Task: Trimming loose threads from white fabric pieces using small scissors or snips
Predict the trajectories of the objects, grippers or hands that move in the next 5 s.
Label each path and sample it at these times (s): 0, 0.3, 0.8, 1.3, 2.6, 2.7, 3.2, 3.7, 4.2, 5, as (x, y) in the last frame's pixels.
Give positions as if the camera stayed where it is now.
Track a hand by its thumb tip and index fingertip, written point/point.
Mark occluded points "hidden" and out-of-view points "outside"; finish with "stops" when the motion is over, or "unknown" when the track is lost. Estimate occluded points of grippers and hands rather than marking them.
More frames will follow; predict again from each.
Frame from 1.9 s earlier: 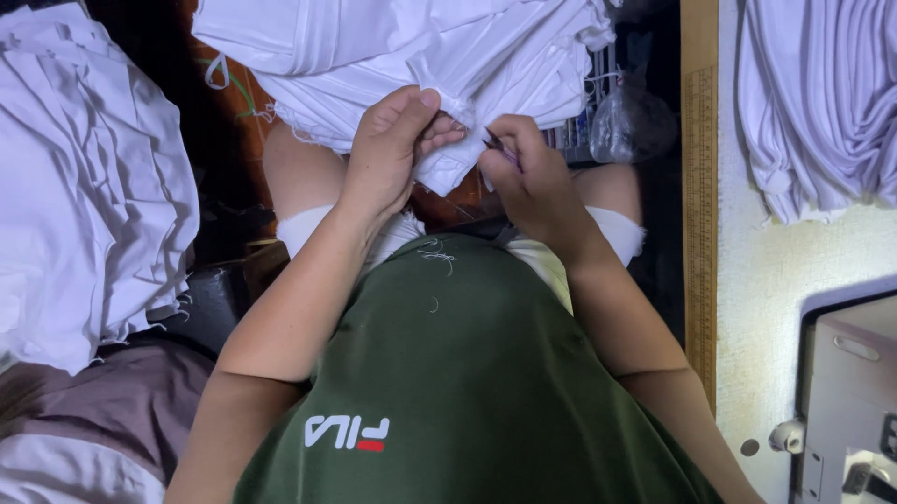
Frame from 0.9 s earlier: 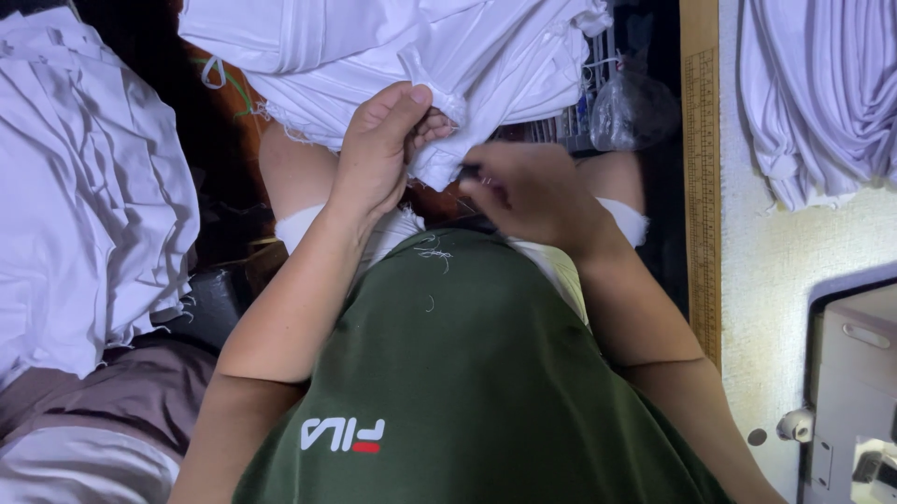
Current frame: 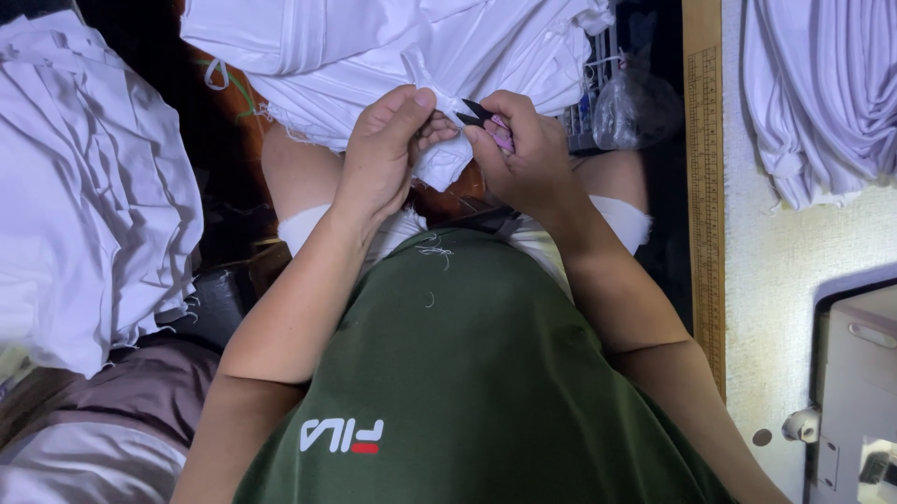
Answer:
black thread snips with purple handle: (486, 123) (484, 126) (472, 136) (474, 134) (513, 100) (514, 101) (518, 109) (512, 112) (516, 112) (516, 138)
white fabric piece: (443, 77) (446, 78) (448, 69) (442, 67) (452, 64) (453, 64) (458, 68) (458, 67) (461, 60) (472, 61)
left hand: (431, 93)/(436, 115) (433, 93)/(436, 114) (428, 85)/(429, 111) (430, 83)/(439, 104) (447, 98)/(464, 88) (464, 112)/(473, 97) (462, 105)/(471, 117) (481, 115)/(484, 108) (469, 93)/(479, 102) (477, 98)/(484, 108)
right hand: (471, 131)/(483, 107) (472, 126)/(476, 118) (485, 136)/(466, 126) (470, 121)/(456, 99) (486, 87)/(490, 105) (486, 88)/(489, 108) (490, 100)/(492, 105) (487, 106)/(491, 116) (495, 102)/(503, 108) (518, 117)/(519, 131)

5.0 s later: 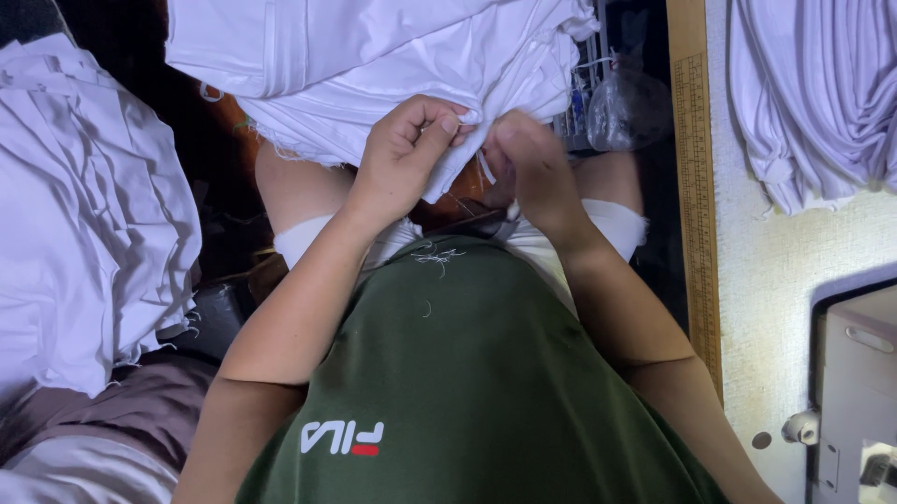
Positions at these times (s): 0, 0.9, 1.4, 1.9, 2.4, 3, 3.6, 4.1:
black thread snips with purple handle: (493, 157) (514, 117) (522, 123) (446, 142) (463, 104) (467, 175) (466, 140) (443, 152)
white fabric piece: (443, 84) (430, 87) (437, 77) (333, 52) stops
left hand: (451, 119)/(459, 128) (457, 180)/(461, 190) (446, 99)/(437, 119) (353, 119)/(360, 125) (399, 132)/(412, 153) (390, 131)/(401, 143) (380, 127)/(384, 143) (386, 131)/(393, 148)
right hand: (495, 135)/(496, 149) (494, 104)/(497, 118) (496, 104)/(491, 123) (437, 140)/(439, 140) (431, 101)/(428, 108) (435, 165)/(436, 169) (454, 151)/(446, 134) (427, 167)/(437, 141)

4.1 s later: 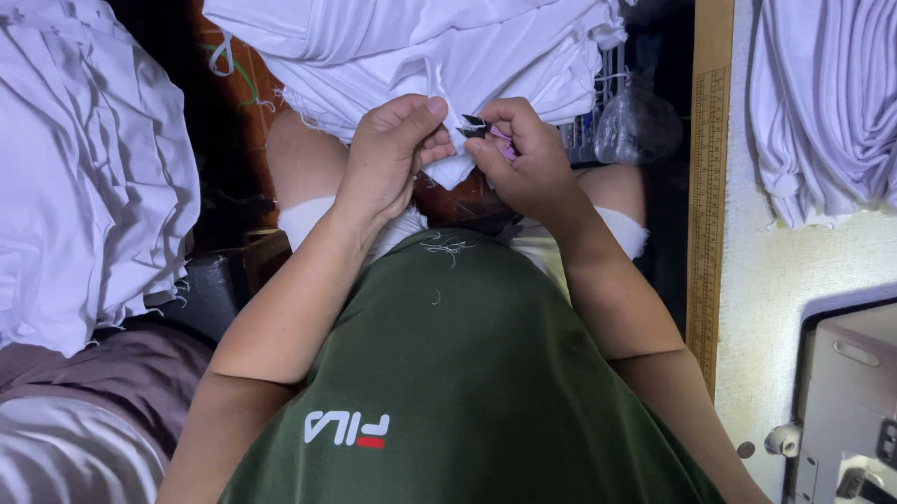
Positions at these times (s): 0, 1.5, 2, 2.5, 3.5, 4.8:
black thread snips with purple handle: (489, 133) (505, 139) (512, 164) (504, 151) (492, 146) (490, 134)
left hand: (442, 103)/(445, 121) (439, 96)/(445, 113) (440, 93)/(444, 111) (435, 92)/(436, 109) (433, 89)/(435, 106) (421, 76)/(424, 89)
right hand: (471, 145)/(483, 122) (487, 142)/(492, 132) (481, 157)/(493, 177) (472, 141)/(480, 160) (480, 148)/(473, 143) (479, 145)/(478, 111)

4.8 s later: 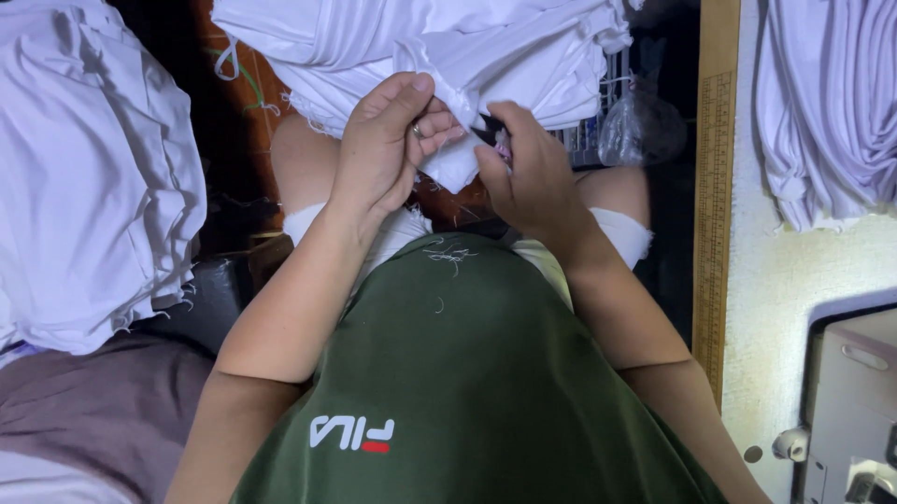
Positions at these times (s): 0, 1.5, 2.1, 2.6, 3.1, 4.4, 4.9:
black thread snips with purple handle: (496, 139) (524, 116) (536, 133) (539, 167) (532, 179) (538, 137) (481, 161)
white fabric piece: (460, 76) (496, 67) (492, 80) (497, 76) (496, 84) (476, 92) (415, 31)
left hand: (428, 81)/(431, 94) (472, 119)/(485, 95) (489, 128)/(492, 134) (482, 117)/(488, 133) (490, 130)/(493, 146) (485, 227)/(453, 241) (426, 56)/(418, 74)
right hand: (485, 149)/(484, 115) (503, 104)/(495, 111) (518, 114)/(508, 118) (535, 128)/(509, 154) (524, 127)/(511, 152) (520, 124)/(519, 133) (463, 166)/(477, 154)

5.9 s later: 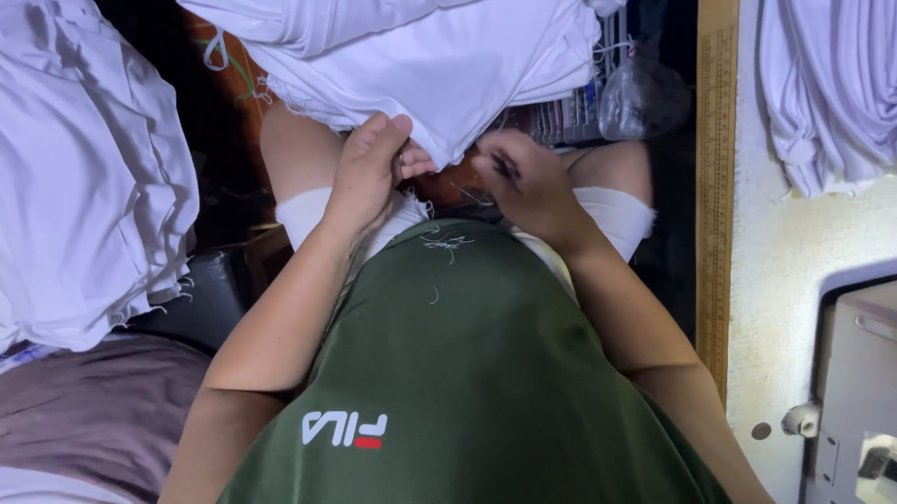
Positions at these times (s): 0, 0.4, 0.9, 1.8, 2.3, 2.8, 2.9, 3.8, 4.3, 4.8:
black thread snips with purple handle: (502, 165) (471, 132) (513, 111) (486, 137) (517, 129) (457, 139) (468, 137) (462, 135) (480, 127) (478, 128)
white fabric piece: (435, 81) (431, 77) (431, 78) (434, 74) (443, 78) (377, 14) stops
white fabric piece: hidden hidden hidden hidden hidden (429, 83) (424, 82) (436, 67) (439, 63) (443, 64)
left hand: (406, 121)/(413, 140) (435, 149)/(431, 146) (426, 122)/(407, 163) (422, 130)/(447, 106) (449, 123)/(450, 128) (396, 130)/(404, 131) (435, 168)/(438, 140) (433, 106)/(441, 128) (428, 95)/(434, 118) (415, 68)/(416, 85)
right hand: (468, 168)/(474, 159) (444, 135)/(441, 134) (486, 109)/(475, 124) (454, 131)/(452, 128) (491, 113)/(480, 125) (450, 142)/(459, 152) (445, 136)/(467, 153) (446, 126)/(456, 122) (446, 133)/(455, 110) (453, 125)/(467, 136)

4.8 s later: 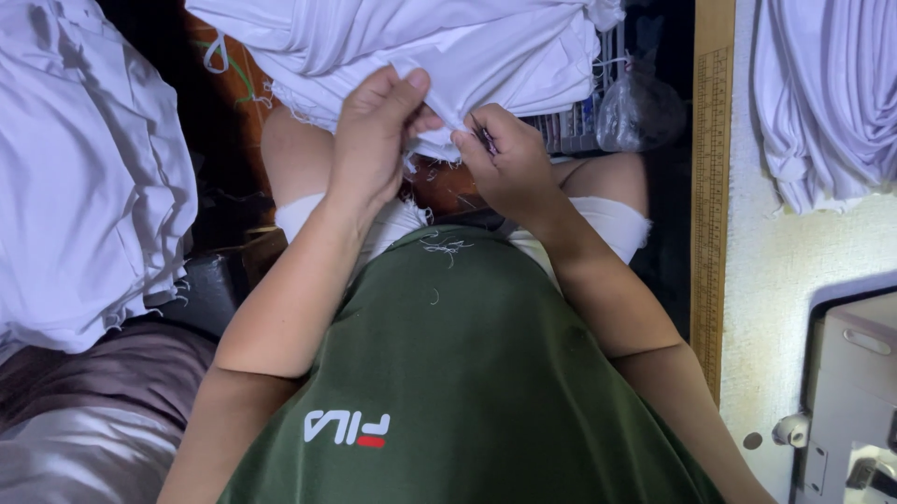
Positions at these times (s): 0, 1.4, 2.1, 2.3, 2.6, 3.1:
black thread snips with purple handle: (484, 139) (485, 130) (465, 147) (498, 127) (496, 137) (487, 132)
left hand: (424, 79)/(425, 96) (423, 88)/(419, 109) (430, 94)/(427, 117) (422, 93)/(419, 114) (419, 92)/(422, 110) (424, 102)/(435, 115)
right hand: (459, 135)/(472, 146) (469, 141)/(477, 112) (491, 135)/(460, 125) (479, 121)/(471, 128) (491, 147)/(488, 127) (473, 141)/(480, 114)

